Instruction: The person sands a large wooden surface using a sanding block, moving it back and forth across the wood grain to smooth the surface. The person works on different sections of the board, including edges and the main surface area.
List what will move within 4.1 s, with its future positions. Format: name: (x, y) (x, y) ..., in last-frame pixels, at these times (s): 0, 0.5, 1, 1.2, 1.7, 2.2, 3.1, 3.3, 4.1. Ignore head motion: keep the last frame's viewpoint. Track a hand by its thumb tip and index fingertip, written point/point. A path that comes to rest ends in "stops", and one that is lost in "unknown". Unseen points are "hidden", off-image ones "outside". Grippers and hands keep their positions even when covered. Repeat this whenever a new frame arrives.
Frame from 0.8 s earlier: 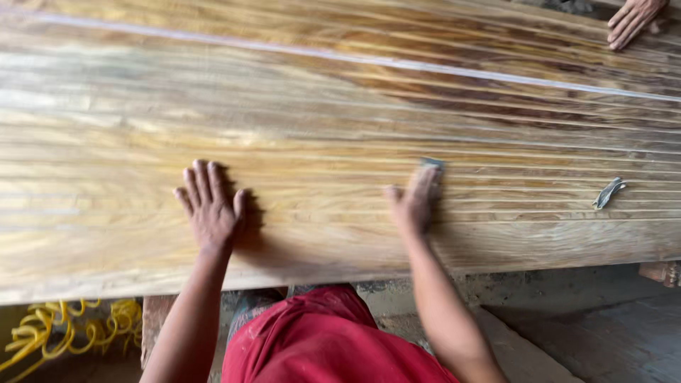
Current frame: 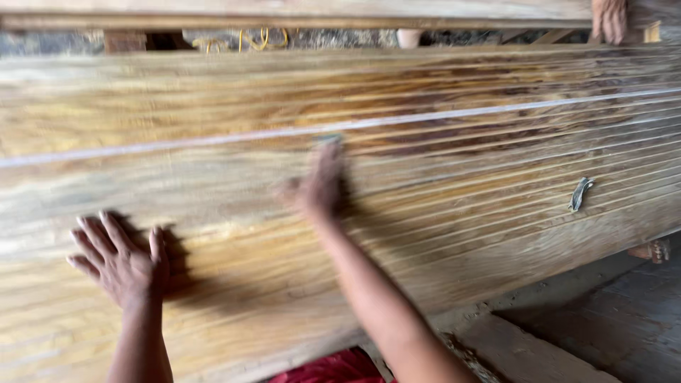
small gray sanding block: (329, 144) (356, 120) (377, 111) (220, 123) (276, 138) (356, 128) (264, 83) (311, 71) (202, 135)
left hand: (156, 227)/(99, 212) (142, 217)/(90, 200) (145, 215)/(93, 198) (149, 215)/(97, 198) (157, 212)/(105, 193) (176, 207)/(125, 189) (218, 216)/(175, 199) (217, 214)/(170, 197) outside
right hand: (288, 182)/(328, 150) (300, 132)/(348, 114) (310, 115)/(368, 102) (205, 181)/(235, 121) (264, 182)/(297, 135) (338, 159)/(375, 116) (234, 151)/(269, 94) (277, 126)/(311, 77) (145, 167)/(192, 119)

